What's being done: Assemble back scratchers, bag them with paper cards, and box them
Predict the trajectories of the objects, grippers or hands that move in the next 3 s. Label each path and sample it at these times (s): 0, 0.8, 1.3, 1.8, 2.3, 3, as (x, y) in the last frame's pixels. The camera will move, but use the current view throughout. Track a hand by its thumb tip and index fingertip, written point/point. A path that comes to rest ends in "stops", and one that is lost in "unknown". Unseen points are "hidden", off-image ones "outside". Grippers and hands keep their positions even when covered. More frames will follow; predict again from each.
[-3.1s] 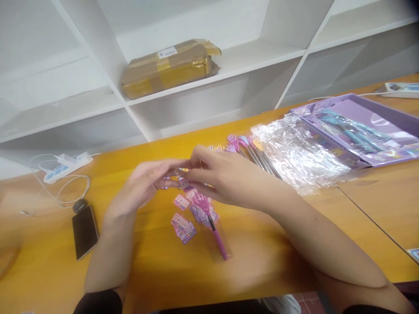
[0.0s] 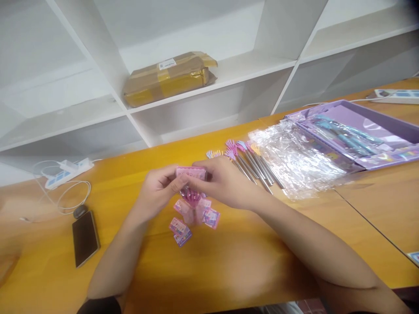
pink back scratcher in clear bag with paper card: (192, 194) (194, 195) (198, 204) (200, 202) (190, 183) (334, 124)
left hand: (188, 176)/(192, 182) (183, 179)/(185, 186) (186, 185)/(190, 191) (185, 183)/(191, 192) (179, 168)/(186, 173) (188, 183)/(195, 192)
right hand: (181, 182)/(201, 190) (186, 183)/(202, 195) (195, 189)/(210, 200) (198, 190)/(210, 196) unknown

